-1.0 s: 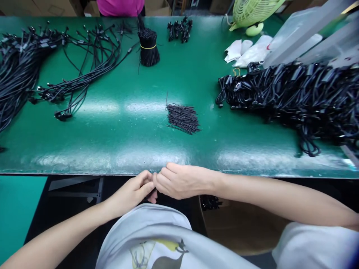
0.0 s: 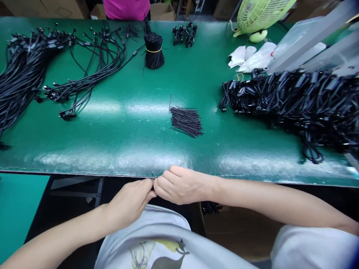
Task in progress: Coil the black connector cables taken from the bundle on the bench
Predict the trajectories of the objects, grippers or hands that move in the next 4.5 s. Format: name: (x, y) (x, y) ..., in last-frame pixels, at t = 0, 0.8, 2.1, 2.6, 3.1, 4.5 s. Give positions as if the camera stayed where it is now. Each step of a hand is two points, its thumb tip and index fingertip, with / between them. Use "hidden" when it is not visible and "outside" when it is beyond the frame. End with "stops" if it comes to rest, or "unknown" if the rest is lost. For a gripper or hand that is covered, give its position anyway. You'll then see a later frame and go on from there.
black connector cable: (148, 194) (144, 156) (138, 166) (132, 159) (135, 175) (143, 163)
black twist tie: hidden (197, 116) hidden hidden (137, 177) hidden
left hand: (154, 191)/(148, 200) (144, 161)/(145, 171) (135, 184)/(144, 170) (115, 178)/(142, 183) (131, 188)/(135, 162) (146, 167)/(153, 167)
right hand: (156, 189)/(164, 188) (196, 121)/(192, 120) (138, 182)/(143, 183) (137, 168)/(141, 174) (138, 175)/(146, 179) (159, 159)/(148, 154)

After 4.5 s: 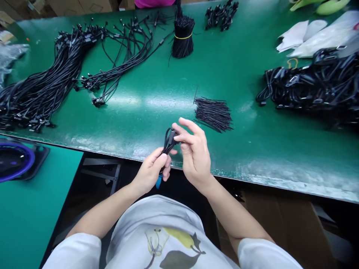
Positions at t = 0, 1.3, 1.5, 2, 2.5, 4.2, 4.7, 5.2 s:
black connector cable: (167, 148) (184, 137) (202, 142) outside hidden hidden hidden hidden
black connector cable: hidden hidden hidden hidden hidden (52, 36) (108, 47) (120, 105)
left hand: (169, 153)/(175, 154) (181, 143)/(183, 156) (190, 153)/(191, 152) (173, 154)/(174, 150) (131, 118)/(133, 115) (38, 124)/(48, 136) (62, 137)/(81, 139) (90, 155)/(94, 156)
right hand: (185, 145)/(174, 139) (184, 141)/(177, 137) (206, 135)/(195, 136) outside unknown

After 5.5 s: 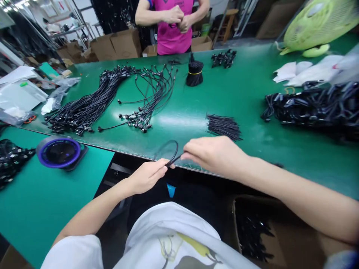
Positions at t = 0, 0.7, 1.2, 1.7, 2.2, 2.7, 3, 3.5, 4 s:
black connector cable: (173, 157) (170, 153) (169, 152) (182, 165) (176, 159) (185, 171) (186, 162) (189, 146) (199, 143)
left hand: (166, 167)/(172, 169) (169, 160)/(174, 164) (162, 149)/(167, 161) (180, 172)/(179, 185) (179, 163)/(177, 173) (188, 170)/(184, 179) (192, 162)/(187, 175) (185, 147)/(184, 157) (198, 145)/(199, 148)
right hand: (182, 156)/(191, 156) (180, 163)/(182, 169) (175, 145)/(176, 148) (193, 149)/(177, 152) (188, 139)/(177, 143) (192, 169)/(195, 172) (194, 165)/(197, 167) (243, 124)/(239, 127) (225, 138)/(221, 140)

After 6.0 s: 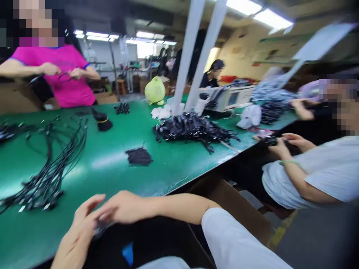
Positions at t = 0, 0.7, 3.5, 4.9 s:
black connector cable: (102, 226) (93, 198) hidden hidden
large bundle of black cables: (11, 131) (11, 131) outside (19, 166)
small loose bunch of black cables: (53, 164) (53, 164) (49, 155) (74, 158)
left hand: (107, 208)/(107, 192) (97, 196)/(103, 194) outside outside
right hand: (102, 219)/(106, 222) (114, 196)/(118, 203) (57, 164)/(56, 158) (86, 158)/(81, 156)

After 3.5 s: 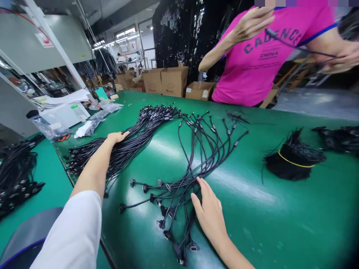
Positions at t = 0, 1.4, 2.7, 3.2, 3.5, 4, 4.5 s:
large bundle of black cables: (129, 142) (171, 172) (165, 165) stops
small loose bunch of black cables: (194, 176) (221, 208) (219, 195) stops
left hand: (126, 136)/(124, 133) (161, 161)/(163, 160) unknown
right hand: (195, 193)/(195, 178) (253, 249)/(239, 224) unknown

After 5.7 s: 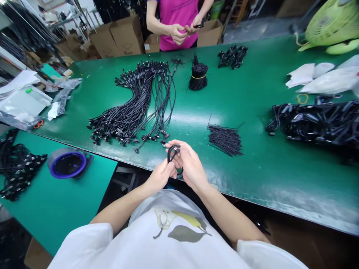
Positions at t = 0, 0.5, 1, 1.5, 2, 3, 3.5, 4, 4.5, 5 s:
black connector cable: (173, 157) (179, 165) (179, 170) (181, 177) (183, 176) (173, 175) (177, 174) (181, 172) (202, 165) (197, 145)
left hand: (173, 161)/(178, 167) (184, 177)/(183, 182) (186, 177)/(183, 186) (182, 174)/(186, 182) (182, 167)/(186, 185) (185, 178)/(181, 184) (184, 173)/(181, 181) (180, 168)/(181, 182) (197, 162)/(194, 175) (197, 146)/(192, 158)
right hand: (181, 145)/(172, 148) (170, 151)/(175, 153) (177, 143)/(176, 151) (188, 140)/(180, 151) (187, 141)/(185, 153) (169, 150)/(174, 160) (168, 148)/(175, 159) (182, 143)/(184, 155) (214, 135)/(207, 145) (246, 124)/(238, 124)

